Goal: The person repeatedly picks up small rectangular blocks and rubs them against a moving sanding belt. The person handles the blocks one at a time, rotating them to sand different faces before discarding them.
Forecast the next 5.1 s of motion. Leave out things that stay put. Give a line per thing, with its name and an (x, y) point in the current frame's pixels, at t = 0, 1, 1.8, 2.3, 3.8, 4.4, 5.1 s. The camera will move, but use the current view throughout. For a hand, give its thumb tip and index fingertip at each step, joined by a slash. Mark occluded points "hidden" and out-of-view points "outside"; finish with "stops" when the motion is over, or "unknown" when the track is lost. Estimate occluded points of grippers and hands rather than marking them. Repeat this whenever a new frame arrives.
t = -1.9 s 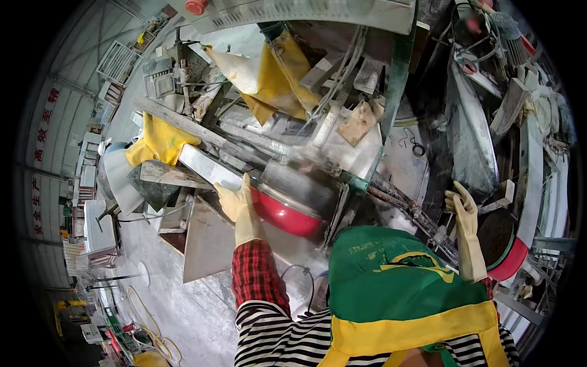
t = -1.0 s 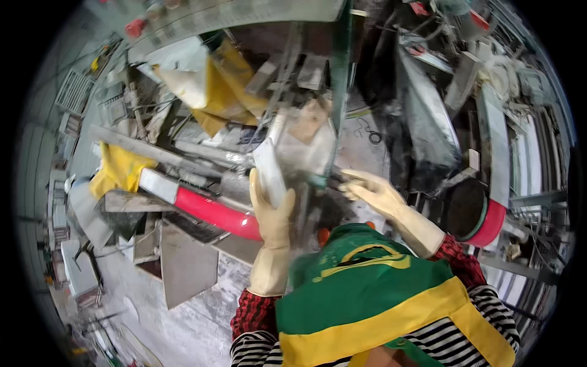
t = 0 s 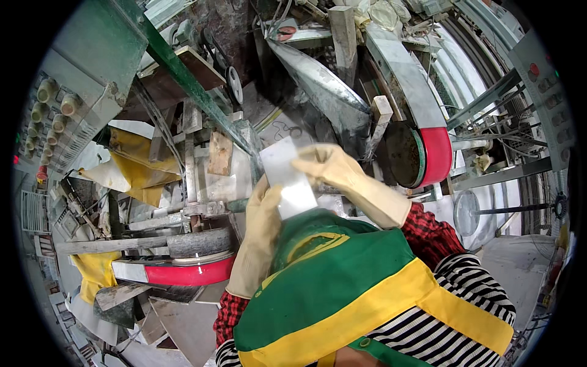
small white rectangular stone block: (288, 177) (322, 175) (381, 144) (442, 130) (439, 119) stops
small white rectangular stone block: (131, 271) (131, 271) (131, 271) (131, 271) hidden (165, 273) (311, 175)
left hand: (280, 185)/(280, 168) (314, 173)/(294, 138) (335, 193)/(323, 162) (257, 198)/(248, 188) (171, 255)/(153, 260) (185, 262)/(167, 268) (316, 183)/(301, 161)
right hand: (294, 164)/(297, 160) (336, 184)/(319, 178) (372, 160)/(363, 154) (427, 140)/(430, 138) (389, 181)/(391, 173) (337, 186)/(335, 175) (336, 178)/(330, 160)

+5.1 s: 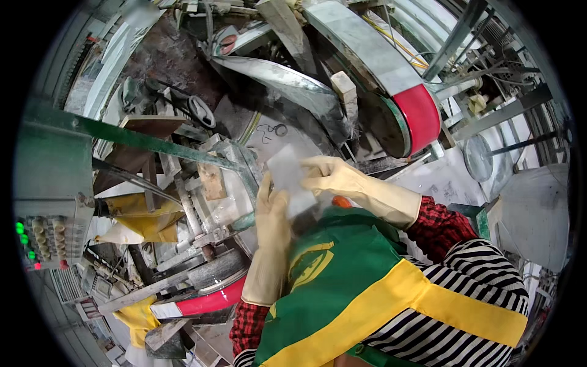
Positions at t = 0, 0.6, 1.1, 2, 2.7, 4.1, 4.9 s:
small white rectangular stone block: (291, 180) (340, 169) (354, 160) (367, 136) (409, 88) (398, 79) (398, 79)
left hand: (287, 195)/(270, 175) (317, 178)/(303, 153) (323, 168)/(312, 138) (309, 153)/(314, 148) (253, 210)/(255, 204) (191, 292)/(186, 309) (219, 283)/(206, 284)
right hand: (302, 185)/(298, 164) (331, 132)/(328, 122) (347, 184)/(333, 160) (374, 155)/(359, 148) (399, 98)/(404, 95) (333, 141)/(328, 128) (272, 208)/(264, 199)

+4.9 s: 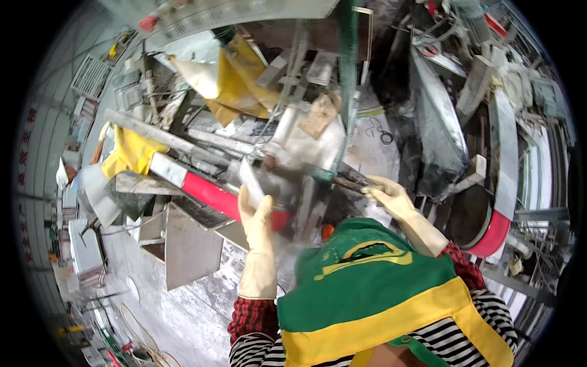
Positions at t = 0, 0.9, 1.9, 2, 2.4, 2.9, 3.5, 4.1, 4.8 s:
small white rectangular stone block: (251, 183) (498, 207) (509, 217) (509, 219) (499, 220) (487, 219) (477, 211) (482, 220) (474, 215)
left hand: (268, 200)/(247, 189) (420, 196)/(424, 171) (441, 205)/(441, 162) (447, 205)/(443, 163) (451, 181)/(448, 167) (440, 168)/(437, 165) (420, 203)/(417, 197) (420, 208)/(421, 206) (421, 208)/(424, 206)
right hand: (373, 190)/(368, 177) (450, 162)/(448, 153) (450, 220)/(439, 201) (451, 221)/(439, 203) (450, 227)/(435, 210) (446, 230)/(431, 213) (441, 217)/(442, 204) (461, 201)/(467, 185) (456, 214)/(447, 202)

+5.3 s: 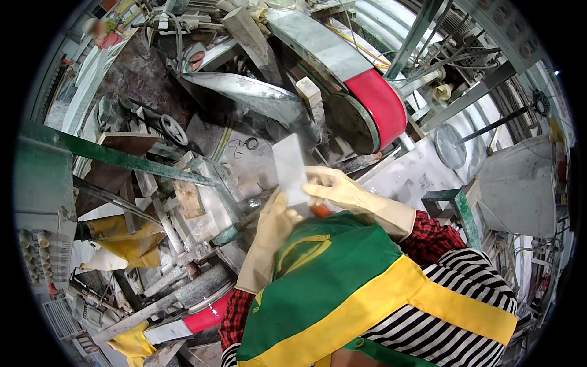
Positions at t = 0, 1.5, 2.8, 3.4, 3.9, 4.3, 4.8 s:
small white rectangular stone block: (291, 170) (362, 77) (356, 71) stops
small white rectangular stone block: (170, 331) hidden (234, 209) (286, 179) (295, 167) (316, 164) (370, 92)
left hand: (284, 193)/(291, 185) (189, 282)/(179, 287) (239, 222)/(231, 211) (275, 195)/(272, 179) (285, 185)/(272, 164) (282, 147)/(265, 138) (292, 181)/(279, 173)
right hand: (306, 188)/(298, 173) (374, 89)/(377, 81) (254, 200)/(247, 191) (282, 146)/(281, 138) (307, 183)/(298, 161) (330, 177)/(311, 162) (364, 106)/(366, 98)

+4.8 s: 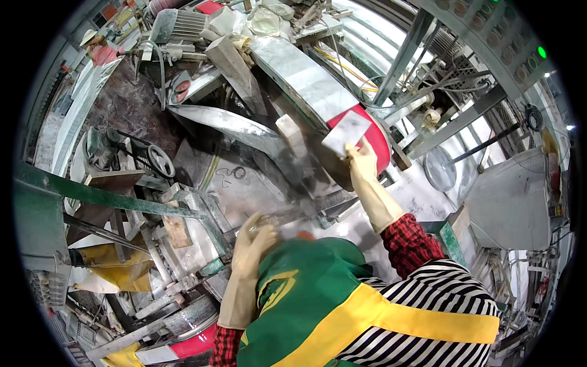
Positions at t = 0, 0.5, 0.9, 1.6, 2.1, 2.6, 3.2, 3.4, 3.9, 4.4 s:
small white rectangular stone block: (347, 134) (345, 119) (346, 121) (341, 114) stops
small white rectangular stone block: (158, 355) (158, 355) (158, 355) (168, 340) (175, 329) (238, 225) (235, 236) (214, 245) (203, 278) (273, 183)
left hand: (268, 229)/(257, 217) (226, 260)/(224, 254) (170, 315)/(161, 323) (182, 306)/(168, 312) (187, 319)/(173, 324) (250, 236)/(232, 217) (243, 226)/(255, 225) (232, 230)/(243, 228) (231, 229)/(234, 225) (260, 263)/(252, 242)
right hand: (344, 145)/(347, 135) (352, 128)/(360, 122) (350, 139)/(351, 131) (326, 197)/(325, 186) (264, 236)/(258, 227) (255, 222)/(247, 205) (255, 189)/(257, 179) (256, 237)/(253, 208) (260, 251)/(251, 235) (301, 183)/(300, 167)

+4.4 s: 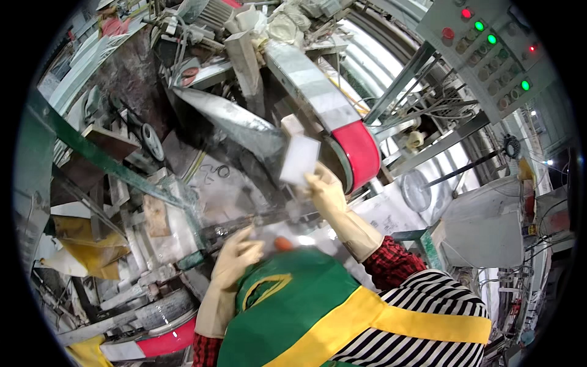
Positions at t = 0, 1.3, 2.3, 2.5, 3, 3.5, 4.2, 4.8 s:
small white rectangular stone block: (300, 160) (359, 134) hidden hidden hidden hidden hidden hidden
small white rectangular stone block: (124, 350) (124, 350) (124, 350) (141, 361) (137, 358) (142, 335) (181, 265) (182, 284)
left hand: (257, 248)/(247, 228) (148, 309)/(138, 309) (155, 322)/(148, 325) (143, 347)/(132, 336) (163, 313)/(149, 313) (164, 316)/(151, 320) (175, 262)/(180, 250) (177, 270)/(181, 259)
right hand: (308, 174)/(305, 162) (343, 150)/(347, 142) (145, 308)/(134, 298) (150, 343)/(129, 329) (154, 341)/(129, 329) (144, 309)/(141, 304) (197, 244)/(182, 233) (170, 242)/(165, 217)

